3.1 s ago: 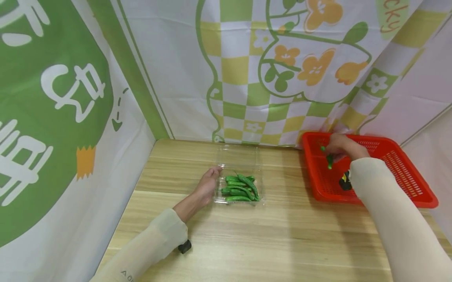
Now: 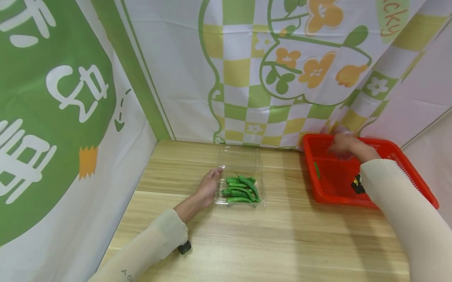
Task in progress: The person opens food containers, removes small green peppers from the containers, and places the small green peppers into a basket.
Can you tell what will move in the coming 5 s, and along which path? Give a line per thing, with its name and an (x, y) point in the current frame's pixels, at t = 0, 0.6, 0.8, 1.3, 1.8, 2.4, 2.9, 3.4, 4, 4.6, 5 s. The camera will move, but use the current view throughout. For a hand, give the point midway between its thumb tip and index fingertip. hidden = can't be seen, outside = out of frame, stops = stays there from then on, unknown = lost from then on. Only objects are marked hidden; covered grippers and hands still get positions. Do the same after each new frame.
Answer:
right hand: (323, 153) (315, 146) (312, 145) (296, 147) (277, 157) (263, 169) (252, 174) (246, 178) (245, 181) stops

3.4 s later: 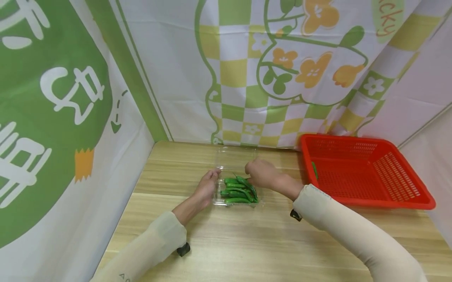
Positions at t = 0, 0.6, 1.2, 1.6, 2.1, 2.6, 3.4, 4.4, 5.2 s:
small green pepper: (248, 184) (248, 184) (248, 184) (246, 184) (245, 182) (246, 179) (246, 176) (255, 168) (273, 155)
right hand: (244, 179) (243, 182) (241, 183) (241, 183) (239, 182) (241, 179) (240, 176) (249, 169) (266, 156)

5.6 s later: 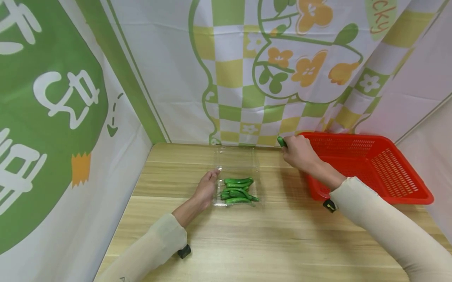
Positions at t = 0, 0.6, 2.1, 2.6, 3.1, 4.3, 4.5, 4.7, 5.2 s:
small green pepper: (285, 146) (310, 135) (325, 147) (328, 152) (326, 158) (322, 167) (321, 168) (321, 168) (316, 170)
right hand: (281, 148) (304, 138) (318, 142) (319, 151) (316, 155) (310, 162) (308, 165) stops

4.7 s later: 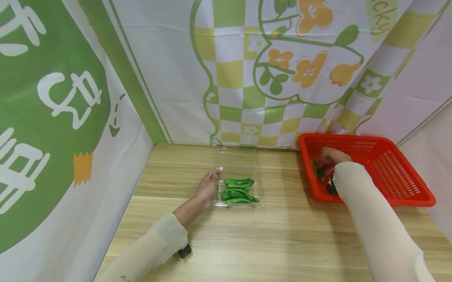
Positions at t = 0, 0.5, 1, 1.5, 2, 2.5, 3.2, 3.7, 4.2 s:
right hand: (309, 166) (308, 166) (309, 162) (307, 158) (310, 150) (306, 146) (277, 147) (259, 159) (247, 171)

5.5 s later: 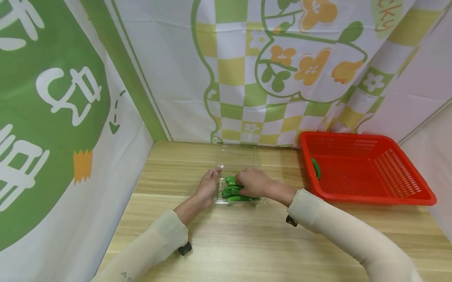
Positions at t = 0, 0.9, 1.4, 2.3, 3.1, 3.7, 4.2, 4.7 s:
small green pepper: (234, 184) (234, 184) (234, 183) (238, 183) (243, 176) (252, 167) (263, 159) (276, 149)
right hand: (236, 189) (236, 190) (234, 192) (236, 183) (242, 179) (248, 171) (258, 164) (269, 153)

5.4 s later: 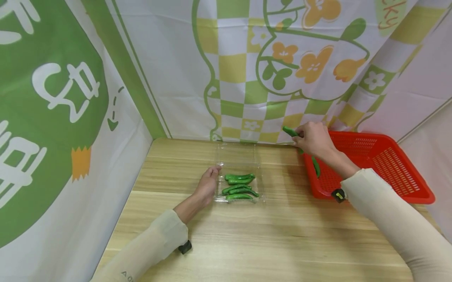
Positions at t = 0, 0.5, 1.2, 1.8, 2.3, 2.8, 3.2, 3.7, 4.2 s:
small green pepper: (296, 135) (306, 132) (317, 134) (323, 139) (326, 143) (327, 149) (326, 152) stops
right hand: (287, 140) (297, 137) (311, 140) (313, 144) (318, 147) (319, 152) stops

